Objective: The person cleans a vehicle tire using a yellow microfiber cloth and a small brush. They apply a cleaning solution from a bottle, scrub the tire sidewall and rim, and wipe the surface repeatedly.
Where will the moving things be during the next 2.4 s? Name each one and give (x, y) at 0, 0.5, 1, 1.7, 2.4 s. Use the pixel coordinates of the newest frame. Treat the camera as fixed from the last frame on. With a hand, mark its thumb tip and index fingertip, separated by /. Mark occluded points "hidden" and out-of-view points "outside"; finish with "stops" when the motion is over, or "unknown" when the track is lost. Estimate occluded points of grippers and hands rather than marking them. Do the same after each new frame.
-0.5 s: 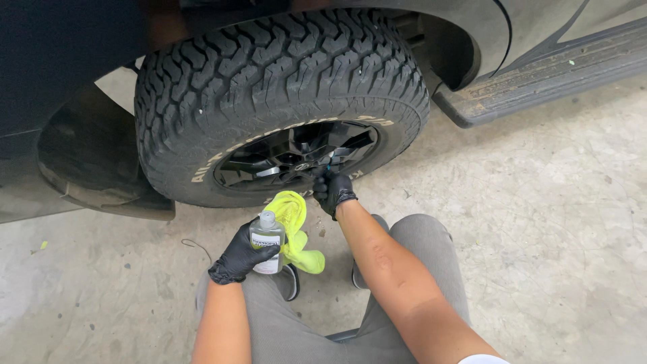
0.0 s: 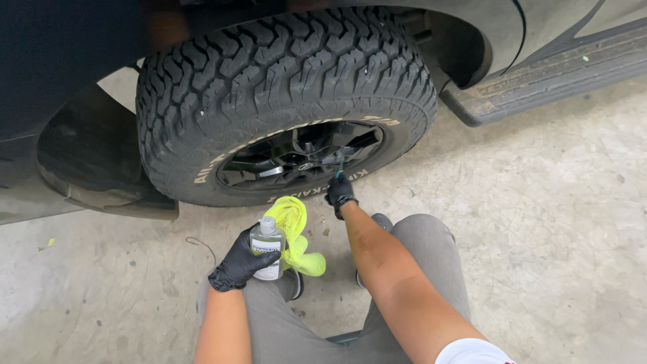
small teal-handled brush: (340, 168) (336, 170) (344, 169) (375, 148) (373, 146)
right hand: (332, 177)/(331, 175) (333, 177)/(328, 179) (344, 177)/(346, 176) (375, 159)/(378, 155) (377, 157)/(377, 152)

